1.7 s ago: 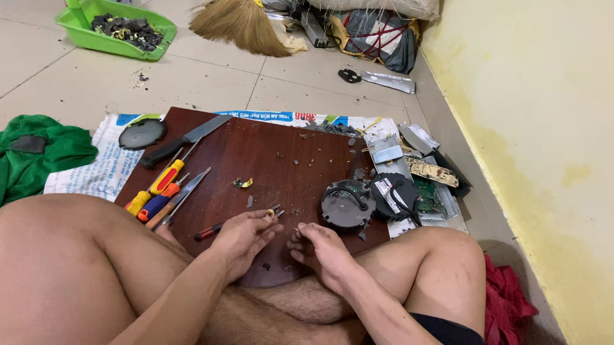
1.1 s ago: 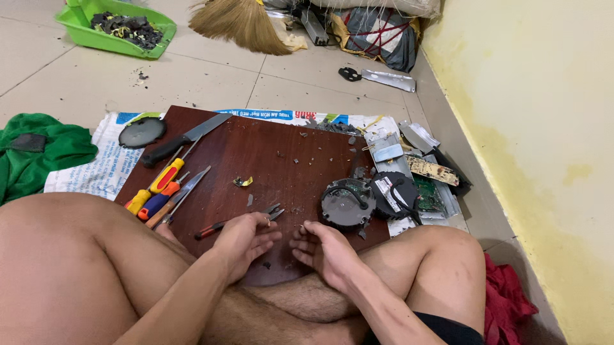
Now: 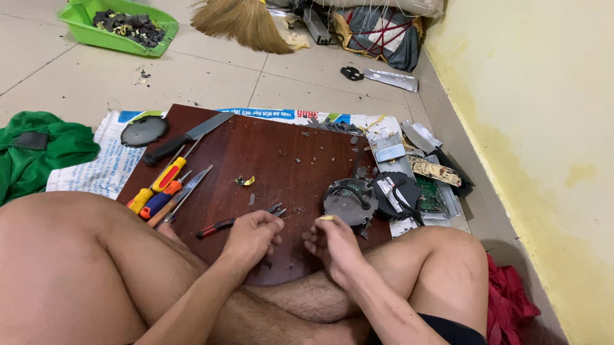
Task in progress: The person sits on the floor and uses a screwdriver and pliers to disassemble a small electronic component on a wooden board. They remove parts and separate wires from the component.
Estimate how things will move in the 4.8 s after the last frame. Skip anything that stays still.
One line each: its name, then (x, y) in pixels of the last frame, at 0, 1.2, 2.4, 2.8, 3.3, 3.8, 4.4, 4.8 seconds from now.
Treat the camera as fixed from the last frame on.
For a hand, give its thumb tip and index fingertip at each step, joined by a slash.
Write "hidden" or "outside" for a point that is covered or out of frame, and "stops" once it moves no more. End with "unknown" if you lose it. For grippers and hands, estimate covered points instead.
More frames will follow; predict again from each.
small yellow ring core: (326, 218) (285, 235) (288, 235) (286, 234) (285, 242) (279, 237) (271, 232) (279, 235)
copper wire: hidden hidden hidden hidden hidden (316, 232) (300, 210) (299, 219)
left hand: (280, 223)/(281, 230) (288, 235)/(287, 229) (284, 235)/(291, 228) (275, 233)/(286, 226) (289, 235)/(290, 233) (270, 232)/(277, 226) (273, 222)/(274, 224) (280, 226)/(282, 225)
right hand: (316, 221)/(319, 222) (290, 243)/(293, 244) (300, 235)/(297, 241) (307, 225)/(304, 231) (297, 235)/(297, 238) (362, 204)/(365, 204) (323, 196)/(331, 204) (289, 234)/(284, 237)

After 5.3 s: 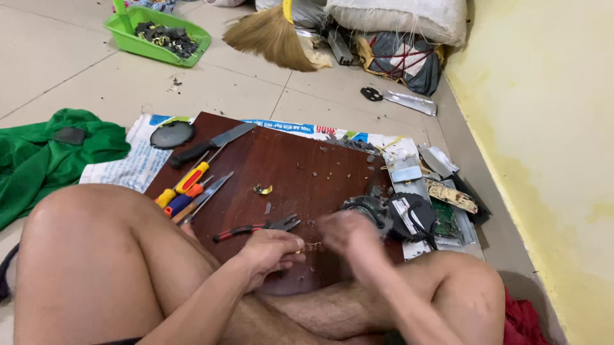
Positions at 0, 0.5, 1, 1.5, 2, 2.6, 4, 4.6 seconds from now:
small yellow ring core: (298, 250) (293, 247) (297, 249) (302, 250) (300, 239) (297, 227) (284, 240) (280, 239)
copper wire: (313, 245) (323, 235) (319, 249) (315, 265) (355, 242) (331, 243) (356, 253) (367, 250)
left hand: (303, 242)/(303, 243) (297, 239)/(297, 241) (292, 242)/(292, 242) (304, 241)/(306, 242) (298, 234)/(298, 235) (286, 233)/(291, 228) (283, 239)/(288, 235) (282, 237)/(279, 240)
right hand: (338, 225)/(323, 218) (339, 224)/(346, 233) (294, 247)/(289, 250) (310, 244)/(312, 256) (363, 211)/(364, 222) (330, 233)/(329, 245) (360, 226)/(375, 238) (364, 232)/(369, 232)

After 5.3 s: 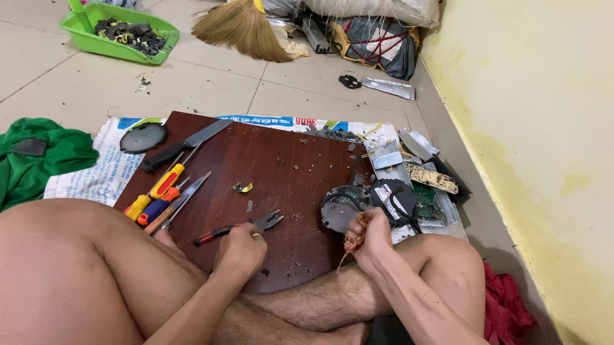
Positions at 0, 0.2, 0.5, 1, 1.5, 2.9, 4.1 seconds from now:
small yellow ring core: (256, 235) hidden hidden hidden hidden hidden (198, 161)
copper wire: (354, 238) (355, 234) (282, 248) (290, 234) (330, 222) hidden (426, 199)
round gray housing with cable: (345, 208) (345, 208) (345, 208) (345, 208) (345, 208) (345, 208) (337, 224)
left hand: (257, 237)/(256, 234) (253, 225)/(265, 232) (269, 207)/(273, 196) (265, 215)/(272, 204) (276, 211)/(282, 209) (263, 239)/(268, 241) (222, 177)/(193, 156)
right hand: (365, 211)/(365, 221) (360, 199)/(357, 219) (276, 218)/(272, 223) (286, 241)/(289, 237) (323, 214)/(322, 220) (457, 166)/(443, 178) (346, 221)/(345, 212)

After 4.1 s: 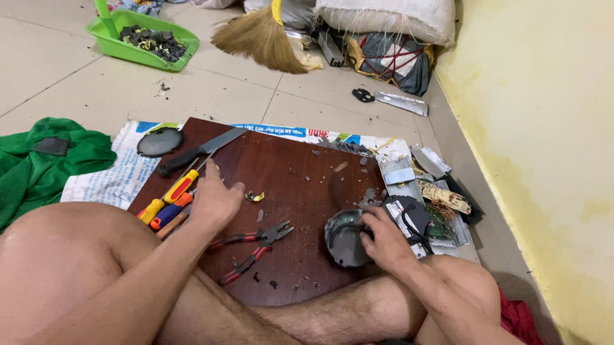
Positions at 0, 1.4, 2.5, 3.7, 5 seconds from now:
red and black pliers: (254, 244) (255, 230) (220, 200) (228, 204) (228, 204)
round gray housing with cable: (350, 238) (349, 252) (342, 255) (327, 256) (330, 253)
thin metal screwdriver: (188, 220) (188, 220) hidden hidden (290, 261)
left hand: (239, 185)/(211, 163) (247, 253)/(246, 255) (242, 234)/(227, 236) (192, 209)/(182, 219) (277, 275)/(280, 267)
right hand: (359, 235)/(358, 225) (339, 246)/(367, 217) (339, 250)/(357, 227) (325, 248)/(341, 229) (332, 243)/(343, 225)

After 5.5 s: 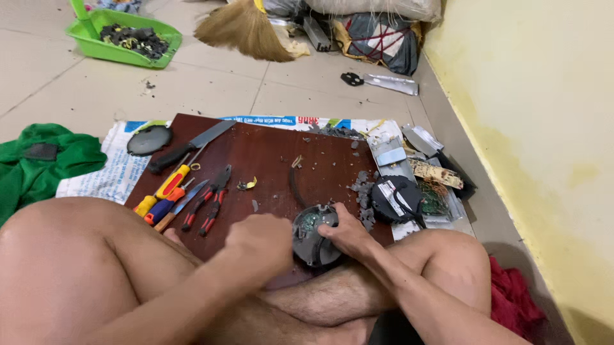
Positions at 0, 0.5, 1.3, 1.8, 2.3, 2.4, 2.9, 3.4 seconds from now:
round gray housing with cable: (319, 237) (323, 228) (328, 230) (327, 231) (332, 229) stops
thin metal screwdriver: (283, 244) (287, 242) (294, 238) (287, 232) (289, 239) (300, 242) (298, 239) (300, 245)
left hand: (280, 253)/(279, 249) (269, 259)/(275, 255) (288, 249)/(290, 250) (275, 230)/(270, 241) (277, 245)/(282, 238) (286, 265)/(287, 263) (282, 250)/(279, 242) (294, 259)/(301, 255)
right hand: (322, 227)/(329, 210) (327, 221)/(333, 208) (328, 218)/(343, 203) (322, 221)/(333, 203) (329, 218)/(337, 200) (336, 218)/(343, 203) (336, 220)/(348, 204) (337, 216)/(358, 200)

